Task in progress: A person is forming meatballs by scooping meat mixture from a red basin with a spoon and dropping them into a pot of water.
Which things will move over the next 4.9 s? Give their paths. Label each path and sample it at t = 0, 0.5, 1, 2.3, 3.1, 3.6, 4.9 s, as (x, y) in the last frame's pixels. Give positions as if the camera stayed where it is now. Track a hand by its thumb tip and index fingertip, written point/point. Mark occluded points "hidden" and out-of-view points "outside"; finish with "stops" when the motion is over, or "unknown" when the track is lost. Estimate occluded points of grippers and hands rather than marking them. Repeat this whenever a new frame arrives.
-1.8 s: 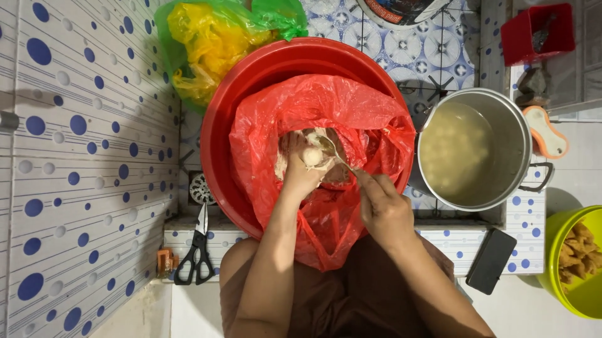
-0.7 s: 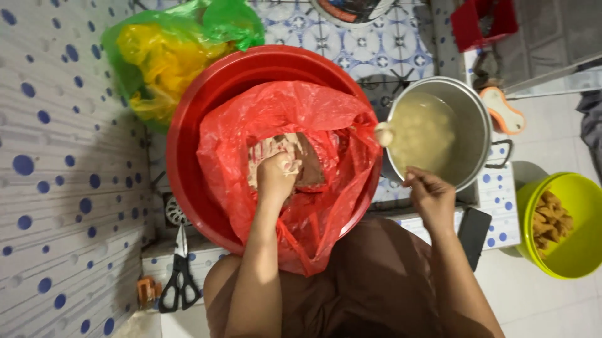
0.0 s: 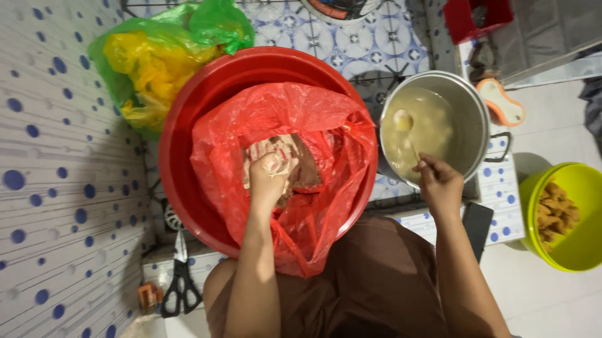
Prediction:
metal spoon: (411, 139) (311, 190) (306, 176) (366, 117) stops
pale meatball: hidden hidden hidden (265, 153) (271, 161) hidden (277, 159)
left hand: (294, 157)/(284, 165) (301, 160)/(286, 146) (240, 142)/(261, 158) (287, 149)/(273, 145) (295, 160)/(283, 155) (290, 151)/(287, 155) (307, 160)/(290, 162)
right hand: (421, 166)/(418, 161) (338, 204)/(329, 199) (337, 200)/(327, 189) (371, 149)/(371, 140) (371, 142)/(372, 133) stops

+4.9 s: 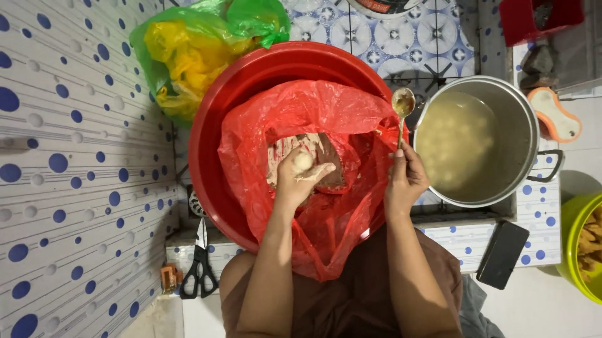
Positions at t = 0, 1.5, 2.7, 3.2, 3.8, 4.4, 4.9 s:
metal spoon: (402, 120) (405, 119) (318, 168) (316, 177) (451, 151) (457, 144) (437, 155)
pale meatball: (302, 161) (300, 164) (297, 160) (300, 167) (445, 134) hidden hidden
left hand: (333, 164)/(315, 165) (324, 162)/(312, 168) (317, 166)/(310, 157) (307, 164)/(302, 165) stops
right hand: (401, 151)/(403, 142) (404, 151)/(406, 142) (343, 191)/(331, 181) (345, 198)/(335, 190) (460, 171)/(460, 165) (461, 165)/(459, 159) (448, 172)/(443, 166)

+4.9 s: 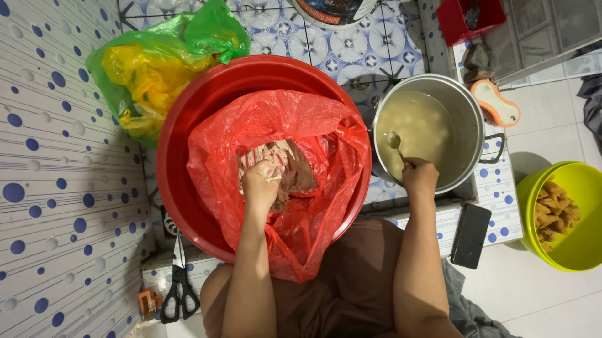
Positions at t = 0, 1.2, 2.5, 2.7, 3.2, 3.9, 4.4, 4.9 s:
metal spoon: (399, 151) (387, 176) (382, 167) (383, 169) (379, 174) (381, 169) (379, 176) (379, 175)
left hand: (280, 171)/(276, 178) (286, 160)/(282, 139) (278, 192)/(283, 196) (277, 196)/(272, 195) (299, 184)/(279, 185) (294, 159)/(278, 159) (299, 167)/(292, 163) (297, 170)/(292, 174)
right hand: (410, 166)/(406, 160) (387, 202)/(381, 194) (382, 191)/(377, 184) (382, 191)/(377, 183) (380, 197)/(376, 190) (382, 196)/(377, 188) (381, 201)/(376, 193) (381, 201)/(377, 194)

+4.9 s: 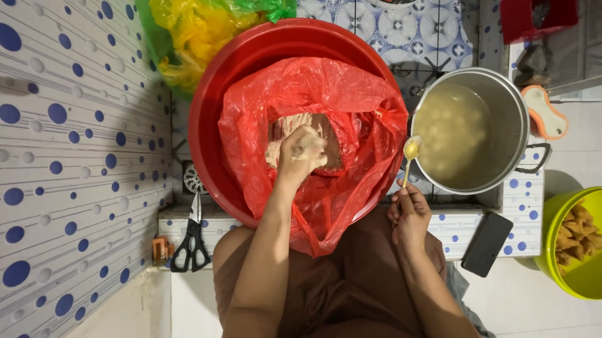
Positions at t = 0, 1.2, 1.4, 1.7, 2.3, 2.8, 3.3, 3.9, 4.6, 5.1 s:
metal spoon: (408, 161) (410, 160) (410, 161) (408, 160) (419, 156) (337, 135) (317, 136) (367, 153) (470, 151) (416, 166)
pale meatball: hidden (306, 140) (303, 143) (302, 140) (301, 135) (302, 135) (300, 136) (356, 137) hidden hidden
left hand: (325, 140)/(320, 143) (332, 144)/(322, 137) (332, 143)/(320, 148) (323, 132)/(319, 136) (319, 136)/(311, 136) (330, 135)/(317, 124) (321, 144)/(312, 135) (323, 140)/(317, 141) (318, 143)/(308, 143) (314, 146)/(296, 129)
right hand: (405, 188)/(401, 180) (406, 187)/(403, 179) (406, 187)/(403, 179) (405, 186)/(401, 179) (413, 187)/(410, 177) (365, 161)/(358, 152) (346, 160)/(335, 154) (386, 181)/(381, 170) (478, 175)/(475, 171) (413, 198)/(413, 188)

